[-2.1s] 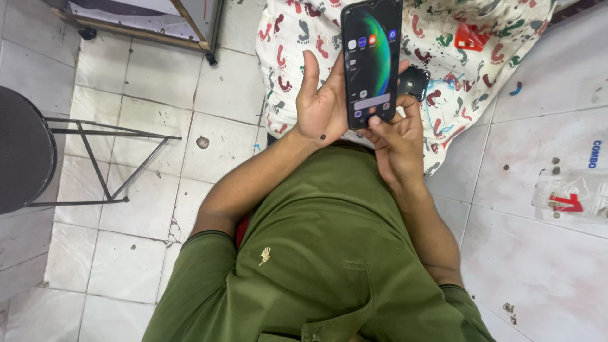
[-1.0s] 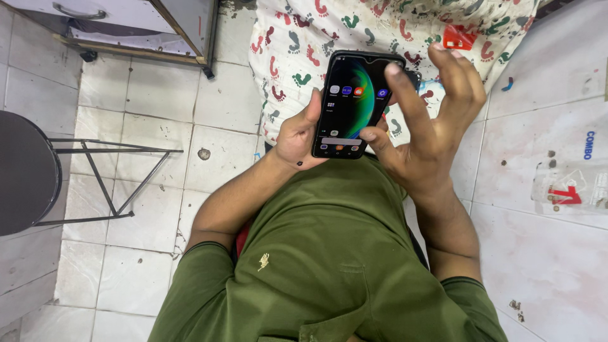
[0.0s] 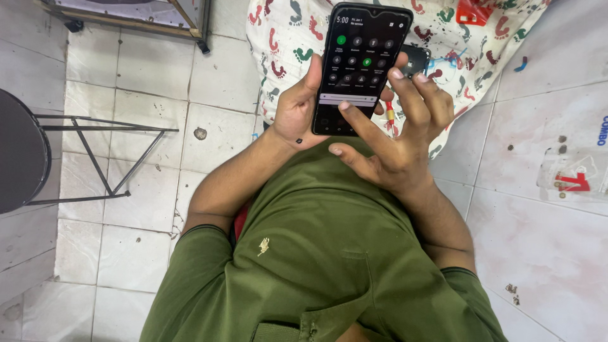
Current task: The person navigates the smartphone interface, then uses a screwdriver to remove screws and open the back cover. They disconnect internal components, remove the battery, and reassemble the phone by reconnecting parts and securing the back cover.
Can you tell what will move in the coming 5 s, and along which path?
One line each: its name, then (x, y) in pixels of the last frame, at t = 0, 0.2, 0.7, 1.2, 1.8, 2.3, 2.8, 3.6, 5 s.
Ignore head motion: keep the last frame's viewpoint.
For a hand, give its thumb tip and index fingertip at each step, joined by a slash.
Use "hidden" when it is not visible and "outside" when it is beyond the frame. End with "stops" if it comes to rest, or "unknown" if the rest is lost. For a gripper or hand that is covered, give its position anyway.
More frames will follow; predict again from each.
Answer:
smartphone with exposed battery: (359, 69) (360, 67) (356, 66) (359, 71) (359, 71) (357, 72) (357, 73) (361, 77) (362, 83)
left hand: (312, 55)/(372, 55) (312, 55)/(372, 54) (306, 48)/(369, 43) (313, 54)/(376, 50) (314, 45)/(383, 45) (310, 54)/(373, 52) (309, 53)/(376, 50) (315, 58)/(375, 61) (319, 65)/(376, 75)
right hand: (328, 146)/(344, 105) (332, 142)/(350, 99) (350, 141)/(375, 109) (347, 130)/(380, 91) (344, 128)/(368, 91) (340, 152)/(359, 119) (342, 158)/(364, 120) (332, 163)/(346, 127) (370, 105)/(399, 58)

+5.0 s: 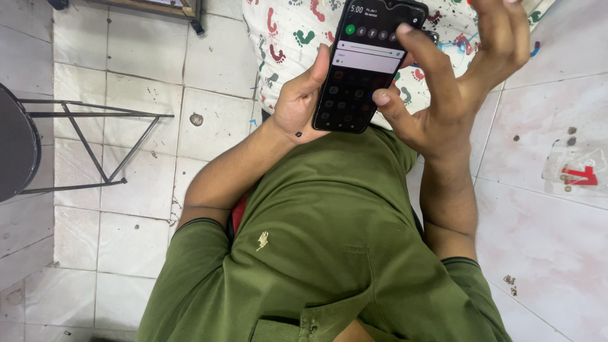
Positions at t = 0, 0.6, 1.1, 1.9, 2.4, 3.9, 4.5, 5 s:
smartphone with exposed battery: (367, 65) (366, 65) (368, 65) (359, 55) (357, 40) (355, 48) (355, 49) (371, 64)
left hand: (320, 44)/(382, 55) (319, 44)/(385, 49) (319, 43)/(386, 47) (311, 34)/(377, 30) (314, 25)/(373, 7) (305, 30)/(370, 21) (307, 31)/(372, 24) (324, 47)/(385, 44)
right hand: (376, 89)/(408, 36) (379, 92)/(424, 35) (391, 105)/(434, 53) (349, 150)/(369, 109) (313, 131)/(312, 120) (359, 132)/(377, 109) (356, 132)/(369, 109) (366, 119)/(390, 77)

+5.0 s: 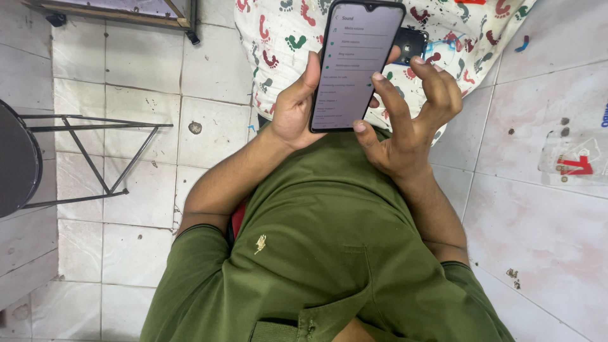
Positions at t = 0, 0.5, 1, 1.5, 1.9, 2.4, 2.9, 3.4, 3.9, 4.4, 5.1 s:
smartphone with exposed battery: (355, 66) (356, 68) (361, 73) (358, 72) (352, 66) (346, 61) (345, 60) (379, 115) (368, 89) (317, 90) (349, 102)
red and yellow screwdriver: (386, 95) (386, 95) (386, 95) (386, 95) (386, 95) (386, 95) (386, 95) (386, 95) (386, 95) (386, 95) (413, 76)
left hand: (308, 51)/(368, 46) (309, 54)/(369, 49) (315, 62)/(372, 60) (313, 60)/(372, 54) (303, 51)/(365, 46) (298, 46)/(359, 40) (296, 45)/(358, 40) (346, 134)/(389, 105) (348, 114)/(392, 109) (301, 51)/(304, 51) (334, 66)/(358, 61)
right hand: (355, 120)/(375, 78) (370, 113)/(393, 79) (364, 118)/(388, 76) (379, 109)/(399, 75) (371, 131)/(388, 97) (330, 159)/(338, 136) (325, 156)/(335, 132) (409, 134)/(420, 77) (410, 102)/(407, 72) (344, 126)/(346, 108) (407, 93)/(429, 59)

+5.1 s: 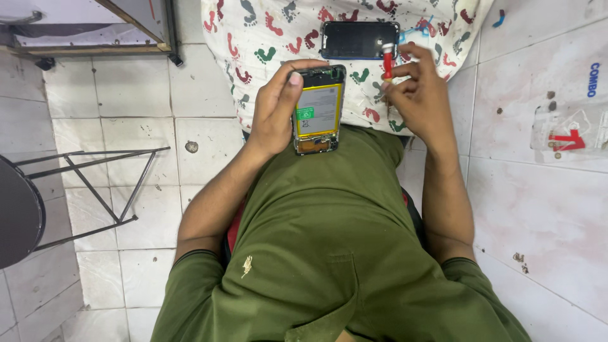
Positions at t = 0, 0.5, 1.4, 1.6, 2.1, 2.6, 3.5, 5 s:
smartphone with exposed battery: (318, 109) (324, 151) (329, 154) (330, 155) (331, 157) (327, 155) stops
red and yellow screwdriver: (388, 68) (440, 104) (419, 134) (422, 148) (423, 163) (429, 151) (379, 151) (364, 128)
left hand: (295, 77)/(322, 66) (320, 104)/(341, 90) (340, 140)/(343, 131) (339, 137)/(341, 130) (341, 142)/(341, 137) (342, 146)/(333, 105) (324, 126)/(331, 107) (320, 111)/(331, 87)
right hand: (385, 85)/(403, 47) (421, 117)/(515, 81) (392, 135)/(476, 124) (397, 148)/(485, 146) (395, 157)/(472, 167) (396, 148)/(465, 141) (365, 155)/(378, 130) (351, 121)/(417, 124)

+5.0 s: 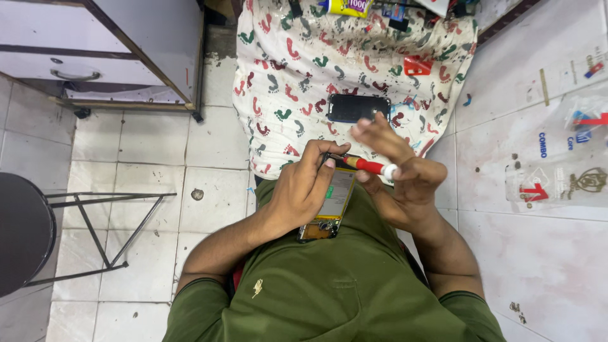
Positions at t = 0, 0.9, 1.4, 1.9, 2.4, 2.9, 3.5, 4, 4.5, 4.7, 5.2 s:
red and yellow screwdriver: (365, 165) hidden hidden hidden hidden hidden (402, 131) (401, 162) (403, 172) stops
left hand: (329, 159)/(337, 143) (328, 158)/(336, 144) (328, 158)/(336, 144) (328, 158)/(336, 146) (324, 160)/(333, 148) (324, 163)/(331, 150) (338, 177)/(345, 162) (345, 187)/(345, 171) (341, 183)/(340, 174) stops
right hand: (353, 167)/(401, 166) (413, 6)/outside unknown

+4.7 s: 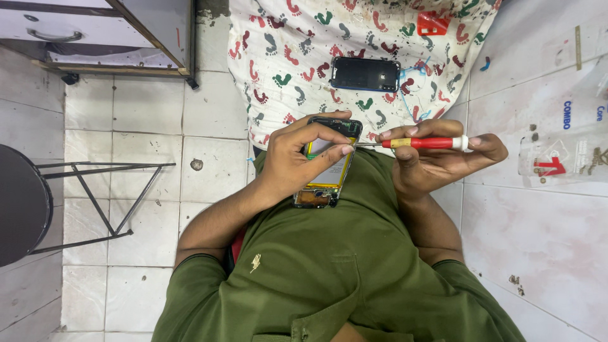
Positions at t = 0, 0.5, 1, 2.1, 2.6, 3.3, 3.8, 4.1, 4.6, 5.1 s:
red and yellow screwdriver: (416, 143) (414, 143) (414, 139) (385, 158) (399, 165) (389, 162) (385, 160) (386, 159) (382, 165) (374, 160)
left hand: (345, 151)/(343, 142) (345, 151)/(343, 142) (345, 153)/(343, 144) (335, 145)/(329, 122) (329, 139)/(331, 123) (329, 136)/(328, 123) (328, 138)/(328, 125) (329, 140)/(330, 126) (326, 142)/(329, 128) (323, 142)/(328, 126)
right hand: (402, 147)/(469, 138) (402, 148)/(462, 138) (411, 146)/(458, 131) (364, 162)/(425, 167) (378, 159)/(436, 165) (373, 165)/(430, 172) (359, 158)/(426, 164) (360, 165)/(432, 166) (360, 160)/(427, 174) (352, 159)/(409, 169)

